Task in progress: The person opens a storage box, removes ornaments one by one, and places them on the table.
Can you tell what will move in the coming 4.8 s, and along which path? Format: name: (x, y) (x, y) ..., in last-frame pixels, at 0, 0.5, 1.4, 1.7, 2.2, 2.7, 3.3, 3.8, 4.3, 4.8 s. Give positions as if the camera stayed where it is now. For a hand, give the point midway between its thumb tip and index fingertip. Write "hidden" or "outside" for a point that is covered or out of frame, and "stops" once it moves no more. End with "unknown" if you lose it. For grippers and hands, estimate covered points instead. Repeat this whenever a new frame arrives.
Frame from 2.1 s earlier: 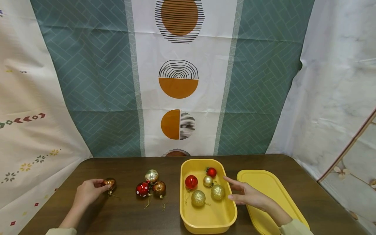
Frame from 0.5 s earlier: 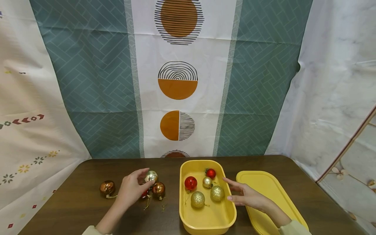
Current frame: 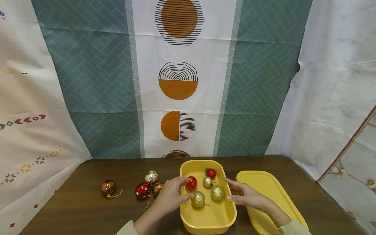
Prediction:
gold glitter ball ornament: (198, 200) (200, 199) (197, 192) (186, 185) (156, 178) (126, 186) (101, 197) (96, 200) stops
left hand: (190, 188) (199, 197) (197, 193) (185, 184) (155, 177) (124, 185) (96, 196) (91, 198) stops

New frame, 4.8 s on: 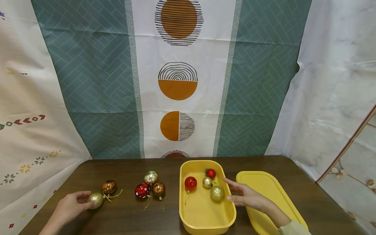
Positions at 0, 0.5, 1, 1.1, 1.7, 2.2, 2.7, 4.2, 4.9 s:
gold glitter ball ornament: (217, 194) (217, 194) (217, 194) (217, 194) (217, 194) (217, 194) (217, 194) (159, 179) (121, 190)
left hand: (92, 197) (108, 180) (159, 179) (168, 181) (206, 189) (216, 193) (216, 195) (156, 179) (117, 191)

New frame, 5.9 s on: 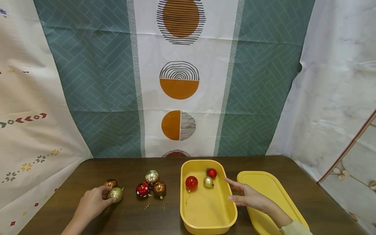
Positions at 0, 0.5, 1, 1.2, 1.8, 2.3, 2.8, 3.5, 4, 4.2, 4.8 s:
shiny red ball ornament: (192, 183) (192, 183) (192, 183) (192, 183) (192, 183) (192, 183) (192, 183) (194, 182) (189, 175) (186, 172) (153, 183)
left hand: (111, 196) (112, 196) (112, 194) (113, 191) (150, 179) (182, 177) (192, 179) (193, 184) (189, 174) (185, 171) (152, 182)

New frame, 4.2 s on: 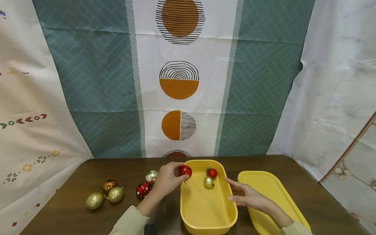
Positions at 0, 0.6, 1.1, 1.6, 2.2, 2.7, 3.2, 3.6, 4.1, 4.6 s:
shiny red ball ornament: (186, 172) (153, 184) (132, 203) (126, 210) (125, 210) (125, 211) (130, 214) stops
left hand: (185, 171) (152, 183) (130, 202) (125, 208) (123, 208) (124, 208) (125, 207) (152, 189) (194, 179) (206, 181)

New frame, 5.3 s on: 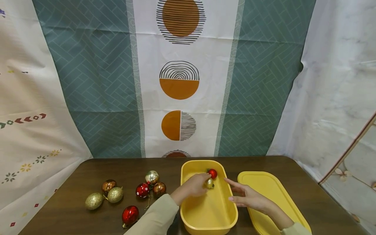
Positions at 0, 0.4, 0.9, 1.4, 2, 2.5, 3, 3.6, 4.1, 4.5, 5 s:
small satin gold ball ornament: (209, 183) (209, 185) (207, 183) (188, 183) (145, 195) (119, 213) (115, 229) (122, 231) (120, 230) stops
left hand: (207, 183) (207, 184) (206, 183) (186, 183) (143, 196) (114, 214) (105, 228) (114, 231) unknown

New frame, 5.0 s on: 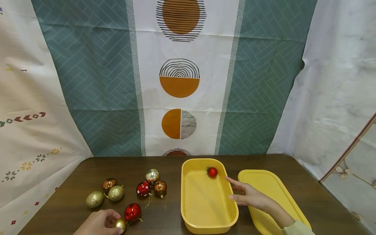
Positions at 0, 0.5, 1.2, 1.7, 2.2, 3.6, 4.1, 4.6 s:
small matte red ball ornament: (213, 172) (213, 172) (213, 172) (213, 172) (213, 172) (215, 181) (218, 185) (217, 187)
left hand: (119, 226) (119, 226) (137, 203) (183, 182) (206, 176) (211, 181) (214, 186) (212, 188)

